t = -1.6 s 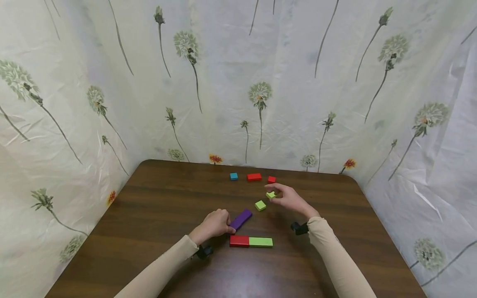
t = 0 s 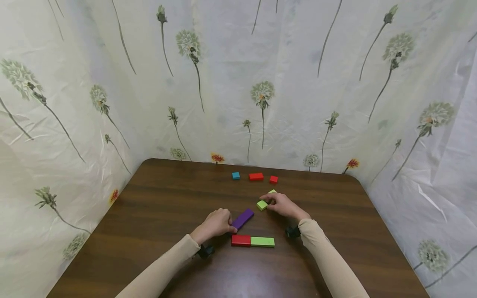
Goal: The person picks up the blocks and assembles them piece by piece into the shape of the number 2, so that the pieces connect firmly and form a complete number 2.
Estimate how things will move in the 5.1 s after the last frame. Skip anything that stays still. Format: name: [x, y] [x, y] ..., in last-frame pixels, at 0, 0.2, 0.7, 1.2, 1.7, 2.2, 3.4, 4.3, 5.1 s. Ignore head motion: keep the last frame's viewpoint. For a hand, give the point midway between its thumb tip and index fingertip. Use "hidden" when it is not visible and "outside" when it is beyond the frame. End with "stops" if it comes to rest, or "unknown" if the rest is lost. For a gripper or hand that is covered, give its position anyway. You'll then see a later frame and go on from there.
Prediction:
right hand: [272, 200] [272, 201] [271, 201] [269, 202] [266, 203] stops

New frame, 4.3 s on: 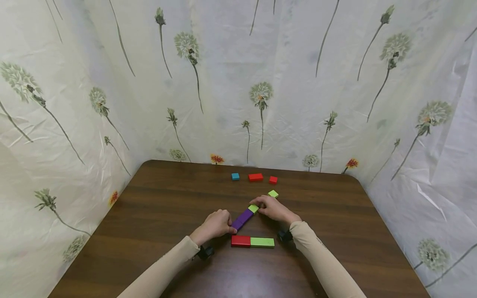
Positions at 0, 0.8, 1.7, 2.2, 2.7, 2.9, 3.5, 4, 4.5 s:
right hand: [262, 205] [262, 204] [264, 203] [269, 198] [275, 193] [279, 192] stops

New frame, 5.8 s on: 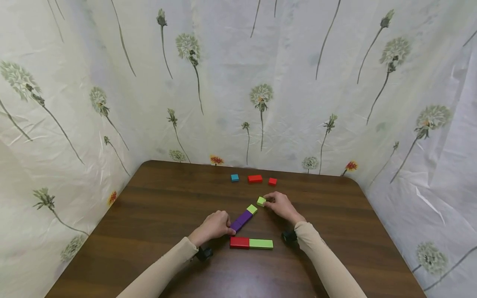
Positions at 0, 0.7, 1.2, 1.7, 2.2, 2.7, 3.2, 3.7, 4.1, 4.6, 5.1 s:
right hand: [271, 199] [268, 200] [266, 200] [266, 200] [265, 200] [265, 199] [265, 199] [265, 199] [265, 198] [271, 194] [279, 188]

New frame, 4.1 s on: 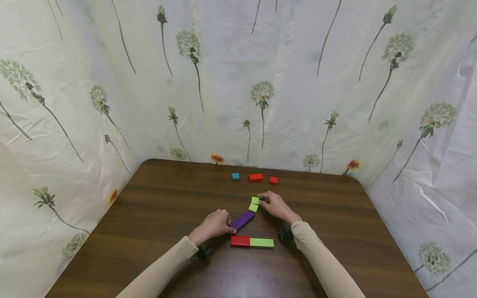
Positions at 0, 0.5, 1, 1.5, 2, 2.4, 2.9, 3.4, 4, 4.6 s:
right hand: [266, 197] [272, 193] [280, 187] [284, 184] [285, 180] stops

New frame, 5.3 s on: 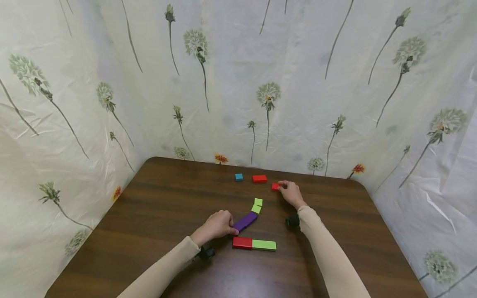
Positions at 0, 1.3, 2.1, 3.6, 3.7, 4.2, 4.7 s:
small red square block: [275, 186] [265, 192] [259, 194] stops
right hand: [286, 183] [275, 188] [269, 189] [275, 185] [275, 186] [274, 189] [273, 190]

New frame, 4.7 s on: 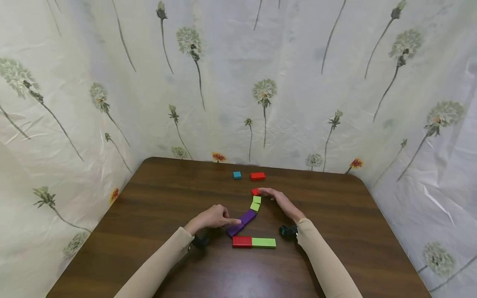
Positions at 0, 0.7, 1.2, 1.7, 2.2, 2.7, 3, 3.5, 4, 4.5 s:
red rectangular block: [258, 176] [258, 176] [258, 176] [258, 176] [259, 176] [257, 177] [255, 178] [252, 181] stops
left hand: [242, 221] [235, 191] [251, 172] [262, 173] [265, 176] [263, 177] [261, 177] [258, 179] stops

